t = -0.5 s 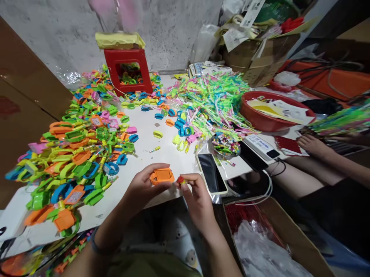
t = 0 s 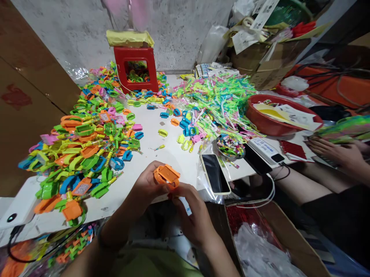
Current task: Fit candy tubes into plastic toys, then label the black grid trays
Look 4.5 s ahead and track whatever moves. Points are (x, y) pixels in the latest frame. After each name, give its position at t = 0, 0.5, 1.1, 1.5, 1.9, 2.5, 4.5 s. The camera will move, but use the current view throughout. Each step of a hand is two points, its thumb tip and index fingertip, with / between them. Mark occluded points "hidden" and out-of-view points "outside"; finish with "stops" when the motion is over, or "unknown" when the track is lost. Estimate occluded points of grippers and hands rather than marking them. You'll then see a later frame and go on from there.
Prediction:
orange plastic toy: (166, 175) (171, 183) (169, 191) (148, 187) (69, 119) hidden hidden
candy tube with yellow cap: (172, 196) (190, 187) (185, 191) hidden hidden hidden hidden
yellow plastic toy: (163, 132) (163, 132) (163, 132) (163, 132) (163, 132) (166, 133) (143, 189)
candy tube with yellow cap: (160, 147) (160, 147) (160, 147) (160, 147) (172, 160) (191, 180) (155, 190)
left hand: (172, 186)/(167, 172) (181, 195)/(179, 172) (178, 201)/(176, 188) (157, 193)/(155, 189) (85, 115)/(63, 100) (173, 134)/(169, 135) unknown
right hand: (178, 197)/(170, 194) (194, 191)/(188, 182) (184, 194)/(183, 190) (161, 188)/(163, 188) (158, 150)/(161, 150) (193, 182)/(187, 180) (157, 196)/(157, 188)

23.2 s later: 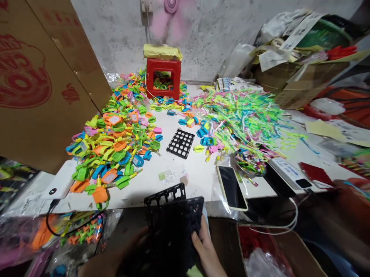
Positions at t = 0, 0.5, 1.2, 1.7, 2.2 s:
stack of black grid trays: (172, 229) (138, 228) (170, 138) (179, 139) (189, 148)
left hand: outside/(153, 228) (128, 249)/(124, 233) (167, 136)/(166, 138) (175, 133)/(179, 134) (177, 171)/(175, 161)
right hand: (192, 227)/(192, 204) (175, 203)/(179, 179) (161, 206)/(154, 190) (177, 208)/(169, 205) (185, 194)/(179, 186)

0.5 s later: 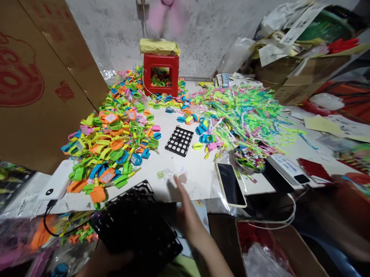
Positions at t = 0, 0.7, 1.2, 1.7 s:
stack of black grid trays: (136, 227) (168, 136) (178, 137) (188, 146)
left hand: (127, 248)/(122, 232) (166, 134)/(164, 136) (174, 131)/(178, 132) (176, 169)/(173, 159)
right hand: (174, 201)/(178, 178) (160, 204)/(153, 189) (177, 206)/(168, 203) (184, 193)/(178, 185)

